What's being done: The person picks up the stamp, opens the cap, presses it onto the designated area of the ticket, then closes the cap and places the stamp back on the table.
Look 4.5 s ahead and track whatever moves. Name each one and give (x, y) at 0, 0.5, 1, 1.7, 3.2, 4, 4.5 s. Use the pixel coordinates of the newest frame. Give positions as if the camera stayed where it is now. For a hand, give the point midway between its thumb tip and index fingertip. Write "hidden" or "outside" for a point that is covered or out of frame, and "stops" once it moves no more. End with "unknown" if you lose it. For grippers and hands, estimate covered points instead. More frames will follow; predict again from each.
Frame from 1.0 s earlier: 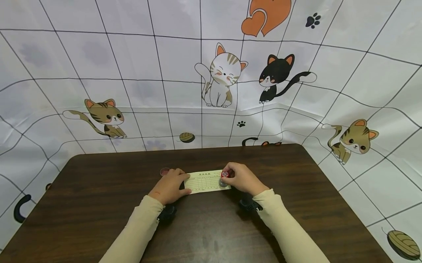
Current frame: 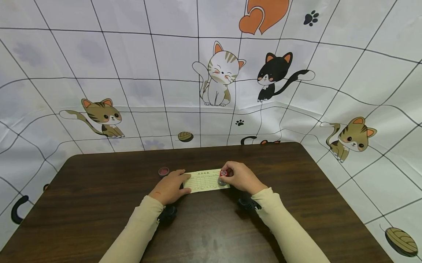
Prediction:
red and grey stamp: (223, 178) (223, 178) (223, 177) (223, 177) (223, 159) stops
right hand: (218, 176) (218, 176) (218, 176) (219, 175) (225, 159) stops

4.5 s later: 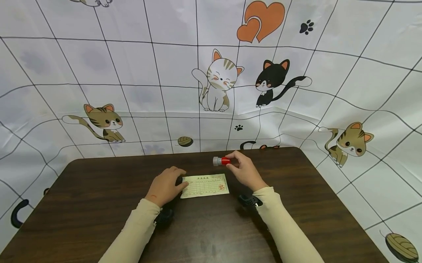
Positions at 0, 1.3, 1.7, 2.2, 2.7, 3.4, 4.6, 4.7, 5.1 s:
red and grey stamp: (222, 161) (221, 163) (220, 162) (219, 162) (218, 163) (216, 164) stops
round grey stamp cap: hidden (164, 175) (173, 172) (180, 170) (182, 170) (183, 169) (190, 165) stops
left hand: (185, 178) (167, 176) (176, 173) (183, 171) (184, 170) (183, 170) (191, 163) stops

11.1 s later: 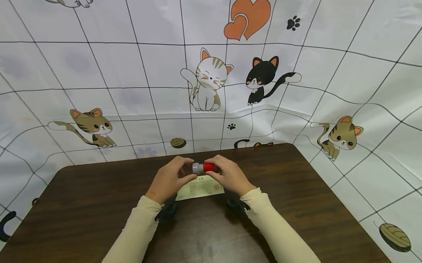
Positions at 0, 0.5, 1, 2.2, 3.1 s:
red and grey stamp: (206, 167) (213, 164) (218, 161) (225, 158) (227, 161)
round grey stamp cap: (196, 168) (203, 164) (210, 161) (224, 166) (225, 168)
left hand: (193, 169) (182, 178) (184, 184) stops
right hand: (204, 168) (210, 164) (216, 161) (221, 157) (226, 159)

